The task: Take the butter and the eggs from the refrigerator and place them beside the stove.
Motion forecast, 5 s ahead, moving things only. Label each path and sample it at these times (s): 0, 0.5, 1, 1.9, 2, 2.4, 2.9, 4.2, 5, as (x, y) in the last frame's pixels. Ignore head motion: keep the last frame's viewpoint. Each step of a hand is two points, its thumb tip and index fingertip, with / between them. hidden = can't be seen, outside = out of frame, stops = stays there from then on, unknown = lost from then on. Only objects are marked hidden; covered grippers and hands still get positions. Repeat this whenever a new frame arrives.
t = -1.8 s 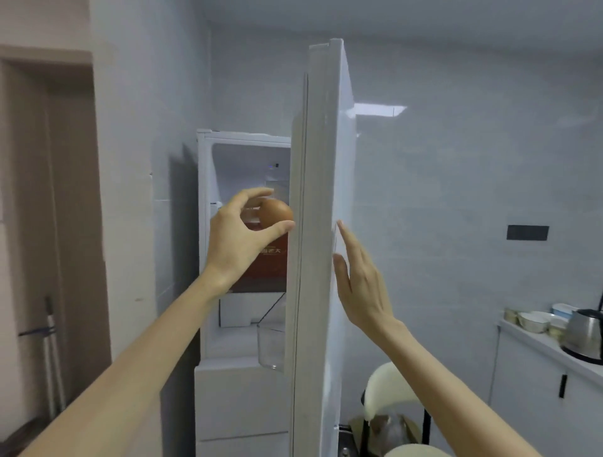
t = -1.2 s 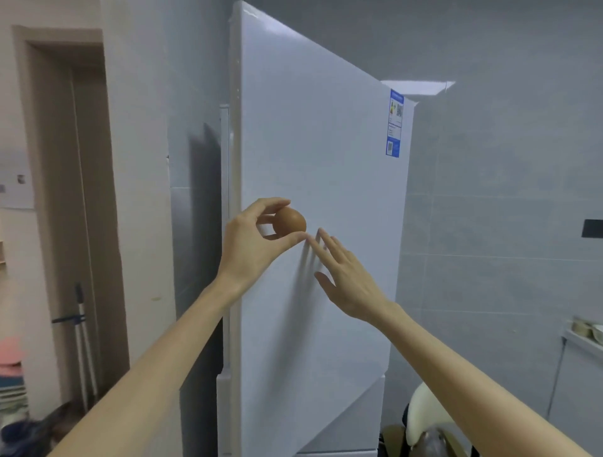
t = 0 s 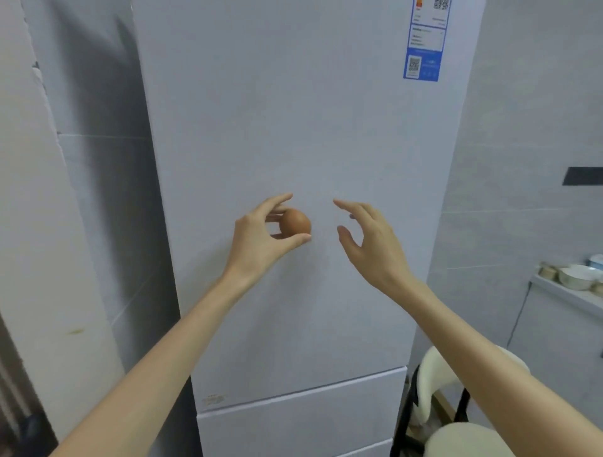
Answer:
brown egg: (295, 223) (545, 306) hidden hidden hidden hidden hidden hidden hidden
left hand: (312, 238)/(292, 193) (571, 342)/(567, 269) unknown
right hand: (340, 226)/(336, 199) (572, 312)/(555, 302) unknown

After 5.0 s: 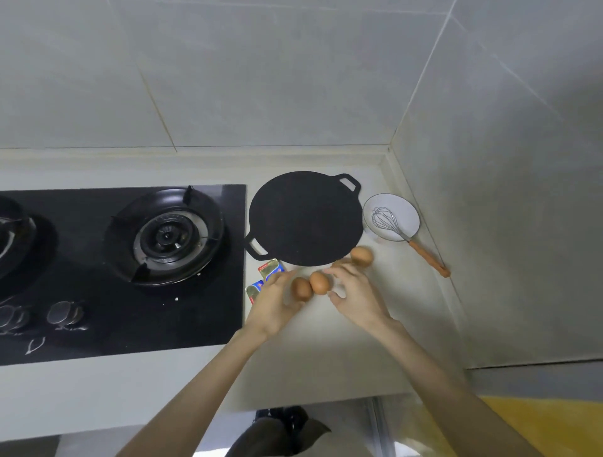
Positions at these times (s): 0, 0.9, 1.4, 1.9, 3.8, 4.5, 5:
brown egg: (343, 264) (343, 264) (343, 264) (343, 264) (404, 324) (408, 320) (404, 316)
brown egg: (301, 289) (344, 305) (394, 299) (399, 295) stops
brown egg: (320, 282) (366, 304) (412, 298) (418, 295) stops
brown egg: (362, 255) (362, 255) (362, 255) (362, 255) hidden (426, 319) (430, 318)
left hand: (302, 299)/(299, 271) (349, 322)/(348, 292) (400, 313)/(397, 290) (405, 311)/(402, 282) (406, 338)/(403, 315) (414, 330)/(409, 311) (408, 328)/(404, 304)
right hand: (331, 292)/(325, 273) (366, 310)/(358, 295) (418, 307)/(407, 288) (427, 307)/(412, 286) unknown

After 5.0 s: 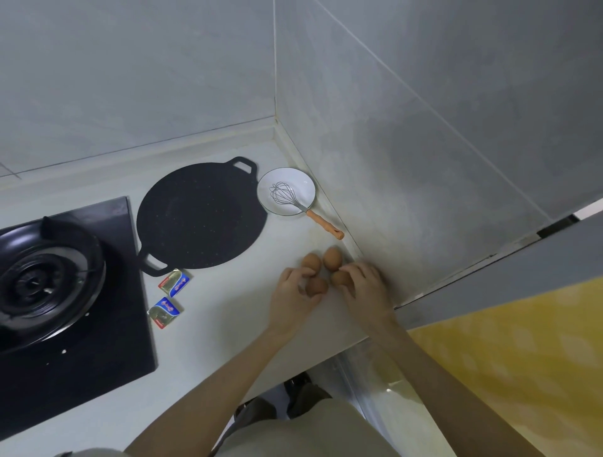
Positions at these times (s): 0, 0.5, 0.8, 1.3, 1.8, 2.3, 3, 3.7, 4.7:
small butter packet: (173, 282) (173, 282) (173, 282) (169, 285) (193, 315) (185, 334) stops
small butter packet: (164, 312) (164, 312) (163, 312) (162, 313) (162, 336) (157, 350) (163, 347) stops
left hand: (322, 296)/(314, 274) (282, 288)/(272, 274) (198, 303)/(187, 287) (171, 325)/(157, 298) (171, 340)/(164, 314) (168, 355)/(162, 326) (211, 274)/(210, 247) (191, 260)/(187, 239) (158, 288)/(166, 262)
right hand: (342, 285)/(341, 274) (309, 271)/(302, 262) (242, 280)/(232, 267) (184, 286)/(164, 272) (209, 308)/(180, 316) (194, 347)/(171, 320) (285, 229)/(279, 212) (276, 218)/(270, 211) (232, 253)/(250, 221)

